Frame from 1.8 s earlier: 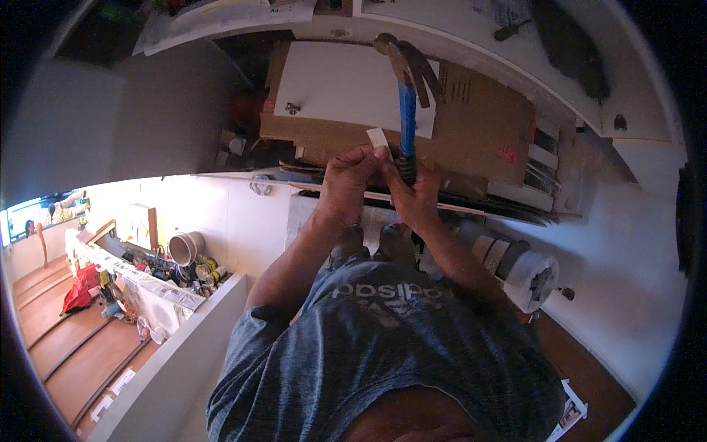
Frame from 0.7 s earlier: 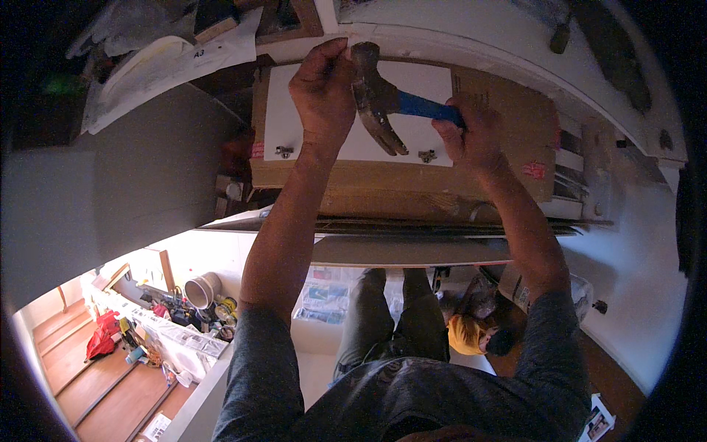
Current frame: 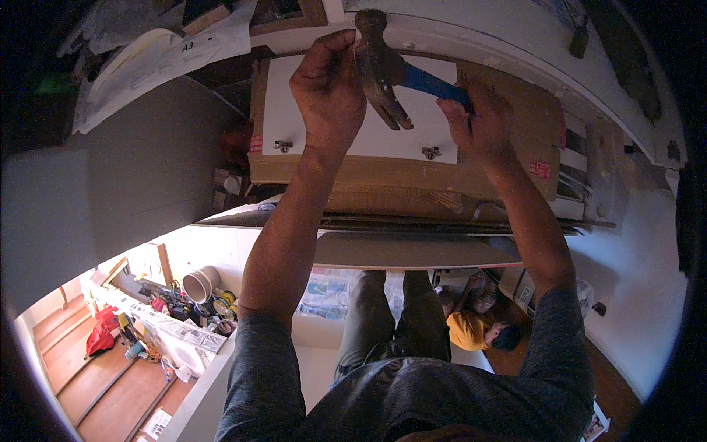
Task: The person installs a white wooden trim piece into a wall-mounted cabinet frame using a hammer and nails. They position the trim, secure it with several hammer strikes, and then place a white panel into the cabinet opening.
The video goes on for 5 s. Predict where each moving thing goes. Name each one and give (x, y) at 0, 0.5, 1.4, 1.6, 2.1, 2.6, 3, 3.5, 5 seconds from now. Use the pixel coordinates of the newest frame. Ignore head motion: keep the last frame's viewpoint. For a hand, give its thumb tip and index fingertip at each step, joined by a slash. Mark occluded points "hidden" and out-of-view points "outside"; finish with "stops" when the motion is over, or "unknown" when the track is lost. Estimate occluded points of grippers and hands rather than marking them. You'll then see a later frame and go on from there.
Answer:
claw hammer with blue handle: (407, 76) (414, 113) (495, 207) (491, 225) (480, 237) (480, 243) (479, 247) (481, 243) (504, 149)
small white strip: (357, 33) (361, 35) (465, 218) (477, 241) (473, 263) (475, 272) (474, 275) (474, 275) (477, 197)
left hand: (356, 51)/(359, 42) (358, 55)/(353, 46) (371, 34)/(368, 36) (349, 11)/(353, 21) (340, 18)/(346, 20) (326, 14)/(333, 17) (421, 14)/(420, 21) (469, 19)/(474, 45) (474, 212)/(473, 194)
right hand: (435, 102)/(453, 93) (442, 131)/(451, 120) (466, 217)/(475, 206) (481, 234)/(487, 230) (476, 262)/(483, 251) (481, 276)/(485, 262) (476, 281)/(481, 269) (479, 264)/(486, 266) (476, 190)/(480, 191)

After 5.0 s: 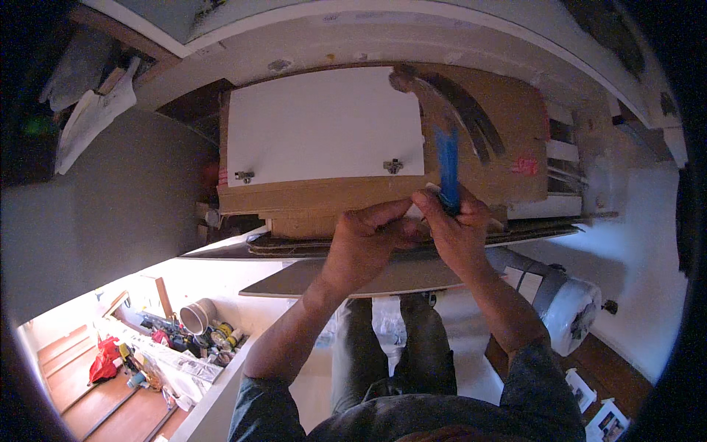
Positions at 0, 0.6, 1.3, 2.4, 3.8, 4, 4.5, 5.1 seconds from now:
claw hammer with blue handle: (446, 141) (433, 92) (400, 84) (373, 87) (447, 111) (450, 111) (443, 104) (461, 109)
small white strip: (419, 207) (338, 22) (325, 24) (295, 33) (141, 125) (159, 113) (160, 107) (183, 101)
left hand: (415, 225)/(415, 203) (340, 41)/(335, 32) (327, 36)/(335, 26) (297, 45)/(301, 35) (139, 140)/(137, 127) (155, 126)/(155, 111) (164, 124)/(166, 103) (186, 105)/(194, 83)
right hand: (414, 197)/(424, 198) (434, 120)/(445, 116) (418, 99)/(427, 86) (386, 93)/(406, 95) (421, 132)/(437, 134) (421, 147)/(433, 127) (409, 123)/(428, 122) (427, 126)/(442, 131)

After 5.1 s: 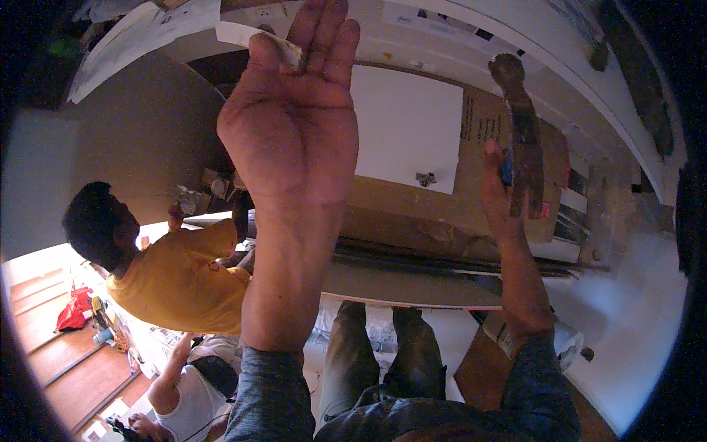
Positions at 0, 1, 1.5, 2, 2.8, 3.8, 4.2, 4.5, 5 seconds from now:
claw hammer with blue handle: (519, 144) (520, 157) (511, 121) (541, 167) (536, 142) (542, 161) (547, 152) (549, 158) (576, 249)
small white strip: (256, 39) (539, 55) (522, 46) (567, 90) (573, 83) (587, 102) (586, 106) (595, 106) (564, 196)
left hand: (257, 46)/(280, 22) (530, 73)/(524, 61) (517, 65)/(515, 51) (557, 100)/(552, 87) (568, 99)/(564, 87) (579, 112)/(577, 105) (582, 114)/(581, 105) (589, 118)/(588, 108) (557, 198)/(560, 185)
right hand: (484, 151)/(493, 160) (516, 174)/(532, 170) (523, 147)/(535, 149) (550, 163)/(556, 175) (547, 160)/(555, 160) (545, 170)/(556, 166) (546, 171)/(558, 164) (551, 168)/(563, 162) (557, 233)/(558, 231)

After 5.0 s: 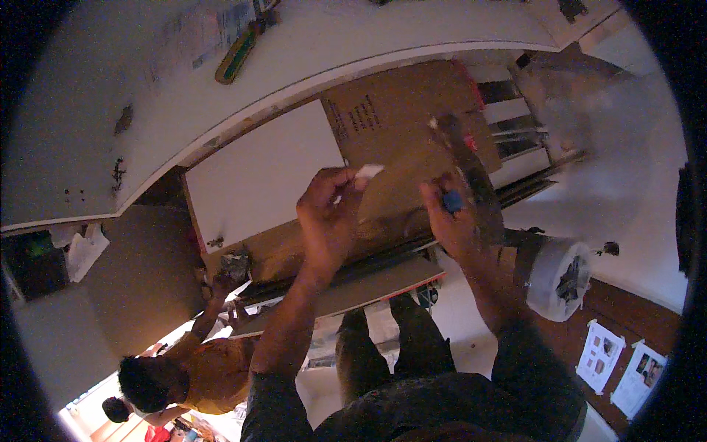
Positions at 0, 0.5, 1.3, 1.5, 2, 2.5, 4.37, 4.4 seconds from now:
claw hammer with blue handle: (464, 188) (506, 233) (527, 285) (526, 302) (520, 329) (521, 336) (513, 270) (512, 264)
small white strip: (366, 173) (459, 242) (502, 314) (501, 326) (487, 352) (481, 365) (491, 315) (489, 306)
left hand: (358, 181)/(351, 170) (442, 255)/(437, 240) (517, 67)/(525, 43) (520, 60)/(524, 39) (446, 59)/(452, 35) (280, 102)/(288, 80) (119, 150)/(135, 119) (120, 152)/(136, 121)
right hand: (427, 189)/(432, 184) (458, 252)/(464, 237) (511, 308)/(511, 306) (508, 324)/(507, 326) (495, 353)/(496, 354) (489, 362)/(491, 363) (500, 300)/(502, 299) (499, 298)/(501, 298)

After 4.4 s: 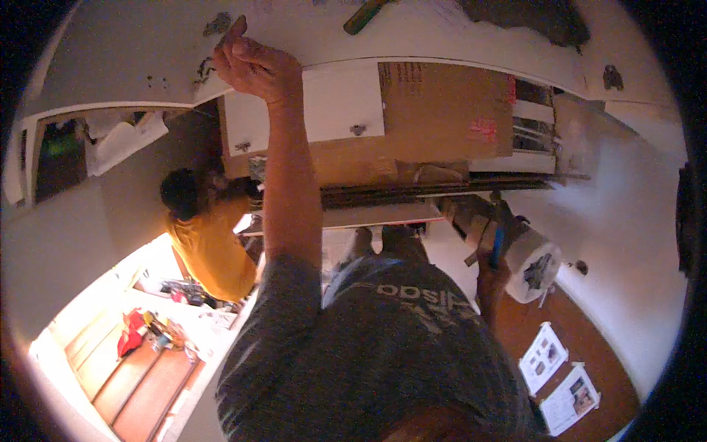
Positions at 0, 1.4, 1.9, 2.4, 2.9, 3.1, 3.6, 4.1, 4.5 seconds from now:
claw hammer with blue handle: (498, 231) (540, 145) (549, 117) (543, 108) (544, 114) (545, 102) (543, 112) (544, 110) (540, 100)
small white strip: (473, 257) (559, 109) (573, 86) stops
left hand: (235, 52)/(244, 28) (550, 99)/(550, 92) (561, 82)/(562, 78) stops
right hand: (482, 254)/(483, 255) (511, 151)/(502, 160) (521, 111)/(510, 120) (515, 98)/(507, 108) (516, 97)/(507, 101) (514, 95)/(508, 104) (515, 96)/(508, 109) (517, 96)/(508, 107) (508, 96)/(501, 104)

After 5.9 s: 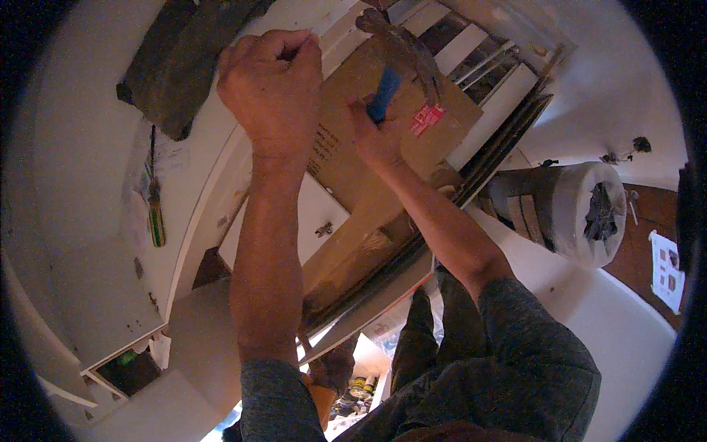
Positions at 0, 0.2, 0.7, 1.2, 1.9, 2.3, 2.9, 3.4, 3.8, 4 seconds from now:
claw hammer with blue handle: (391, 75) (392, 74) (374, 70) (366, 81) (376, 116) (366, 110) (356, 99) (365, 108) (359, 105) (354, 117)
small white strip: (324, 25) (325, 26) (319, 31) (304, 47) (279, 75) (283, 74) (283, 72) (275, 80) (273, 83) (270, 89)
left hand: (308, 44)/(302, 40) (309, 46)/(302, 39) (304, 51)/(299, 44) (291, 64)/(286, 58) (267, 95)/(261, 91) (272, 92)/(264, 88) (270, 90)/(264, 87) (264, 96)/(257, 93) (262, 100)/(256, 97) (256, 107)/(250, 105)
right hand: (351, 103)/(354, 112) (353, 105)/(357, 116) (347, 108)/(351, 120) (336, 116)/(345, 134) (334, 139)/(342, 149) (324, 129)/(332, 138) (321, 129)/(329, 138) (323, 132)/(330, 143) (323, 132)/(327, 139) (314, 139)/(322, 148)

